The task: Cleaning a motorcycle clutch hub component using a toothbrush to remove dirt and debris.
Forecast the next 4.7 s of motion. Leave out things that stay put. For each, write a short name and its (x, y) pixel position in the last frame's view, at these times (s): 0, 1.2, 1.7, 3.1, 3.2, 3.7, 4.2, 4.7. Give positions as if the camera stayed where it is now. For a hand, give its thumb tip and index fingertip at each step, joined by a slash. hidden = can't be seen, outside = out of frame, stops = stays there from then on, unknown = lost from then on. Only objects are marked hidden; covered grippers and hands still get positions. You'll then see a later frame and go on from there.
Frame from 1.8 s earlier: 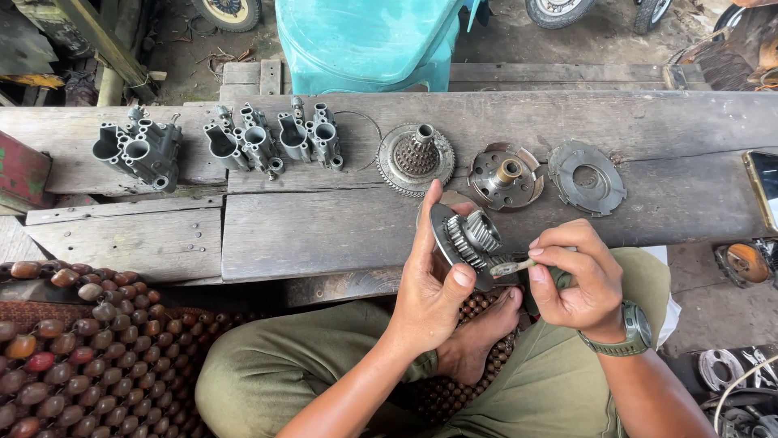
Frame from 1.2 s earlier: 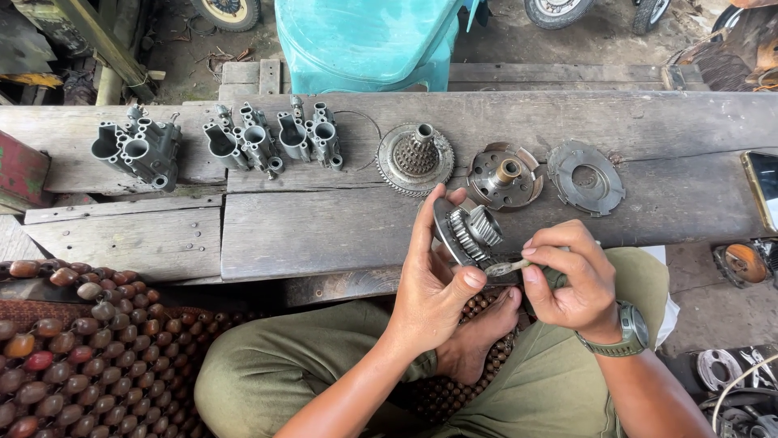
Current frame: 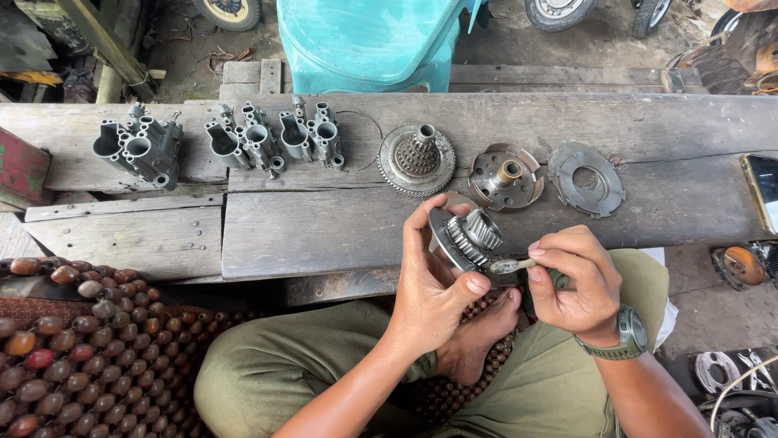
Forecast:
left hand: (484, 283)/(443, 201) (474, 288)/(436, 202) (474, 289)/(435, 198) (471, 302)/(442, 201) stops
right hand: (536, 263)/(534, 252) (539, 264)/(537, 252) (531, 274)/(527, 263) (537, 279)/(533, 264) (539, 272)/(535, 259) (547, 266)/(551, 255) (530, 282)/(531, 266) (542, 274)/(547, 263)

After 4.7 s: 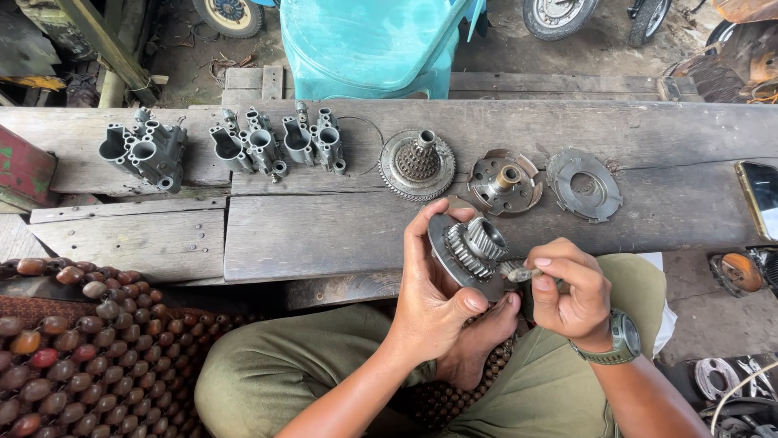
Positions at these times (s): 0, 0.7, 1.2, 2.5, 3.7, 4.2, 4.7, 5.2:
dirty green toothbrush: (539, 273) (538, 277) (530, 279) (530, 285) (539, 277) (531, 270) (523, 281) (535, 264)
left hand: (472, 307)/(445, 204) (473, 306)/(446, 204) (478, 313)/(454, 205) (483, 311)/(456, 205) (512, 311)/(439, 203) (511, 309)/(441, 204) (509, 314)/(444, 206) (505, 309)/(440, 205)
right hand: (540, 277)/(546, 266) (541, 278)/(548, 268) (531, 284)/(536, 268) (531, 290)/(537, 273) (546, 282)/(549, 267) (535, 278)/(539, 261) (526, 291)/(528, 271) (538, 274)/(551, 267)

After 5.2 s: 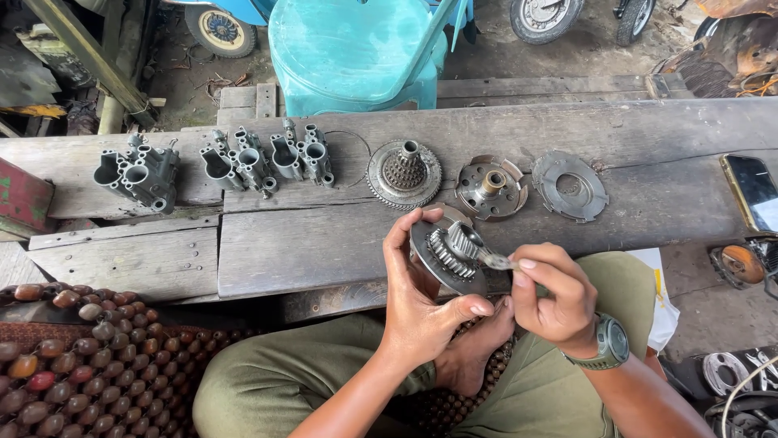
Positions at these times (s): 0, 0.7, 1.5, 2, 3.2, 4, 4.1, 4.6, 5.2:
dirty green toothbrush: (517, 266) (509, 283) (514, 266) (497, 272) (498, 272) (495, 272) (500, 265) (505, 264) (497, 269)
left hand: (482, 312)/(419, 213) (484, 314)/(421, 216) (475, 314)/(421, 212) (471, 301)/(416, 210) (493, 301)/(418, 207) (492, 298)/(418, 208) stops
right hand: (521, 276)/(532, 268) (517, 292)/(521, 281) (518, 276)/(524, 264) (498, 273)/(492, 267) (504, 275)/(493, 265) (500, 275)/(491, 267) (509, 269)/(498, 261) (512, 268)/(500, 258) (506, 274)/(494, 263)

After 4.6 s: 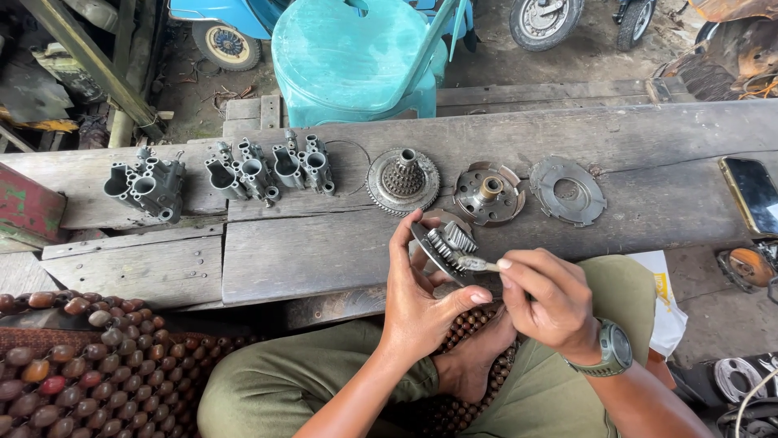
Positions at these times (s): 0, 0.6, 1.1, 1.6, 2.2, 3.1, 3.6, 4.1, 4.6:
dirty green toothbrush: (500, 268) (492, 273) (494, 270) (516, 259) (493, 271) stops
right hand: (506, 271)/(495, 262) (501, 278)/(488, 267) (503, 272)/(492, 270) (526, 271)/(526, 260) (503, 278)/(504, 270) (503, 283)/(505, 274) (499, 282)/(501, 276) (507, 293)/(504, 281) (505, 284)/(503, 277)

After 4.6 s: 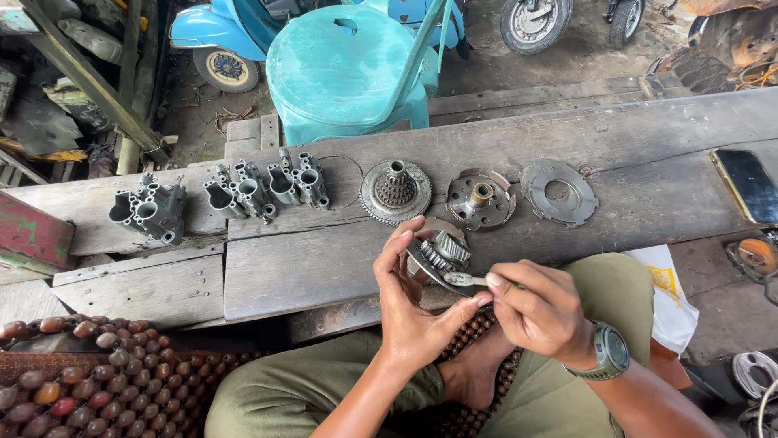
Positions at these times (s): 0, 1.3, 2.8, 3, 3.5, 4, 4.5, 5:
dirty green toothbrush: (486, 282) (494, 273) (519, 259) (489, 282) (487, 285) (527, 251) (518, 270) (514, 246)
left hand: (483, 303)/(412, 238) (485, 305)/(414, 239) (485, 305)/(418, 242) (480, 299)/(415, 240) (485, 302)/(419, 241) (473, 300)/(416, 228) (468, 303)/(425, 215) (457, 290)/(420, 222)
right hand: (497, 288)/(494, 281) (503, 283)/(504, 273) (531, 271)/(530, 261) (503, 295)/(501, 283) (503, 290)/(494, 282) (537, 260)/(540, 248) (531, 271)/(521, 262) (525, 254)/(522, 241)

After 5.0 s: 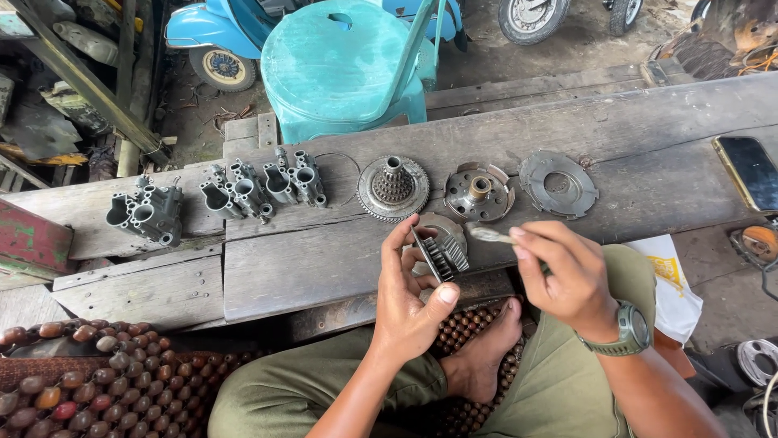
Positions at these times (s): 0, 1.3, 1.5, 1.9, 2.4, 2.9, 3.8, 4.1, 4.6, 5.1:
metal clutch hub gear: (439, 255) (433, 254) (434, 254) (434, 258) (434, 261) (437, 263) (435, 256) (443, 258) (447, 262) (423, 251)
dirty green toothbrush: (512, 240) (510, 262) (505, 255) (510, 260) (506, 257) (497, 274) (496, 267) (496, 268) (494, 272) (513, 255)
left hand: (453, 286)/(416, 218) (433, 273)/(418, 223) (429, 270)/(420, 226) (416, 266)/(424, 232) (399, 259)/(434, 228) (400, 264)/(437, 231) (477, 301)/(402, 235) (485, 301)/(410, 240) (486, 300)/(416, 245) (407, 276)/(403, 215)
right hand: (522, 247)/(520, 234) (515, 262)/(509, 253) (510, 256)/(506, 250) (514, 262)/(511, 252) (510, 262)/(505, 249) (505, 275)/(495, 264) (502, 275)/(502, 262) (501, 274)/(500, 261) (499, 277)/(499, 266) (518, 257)/(512, 246)

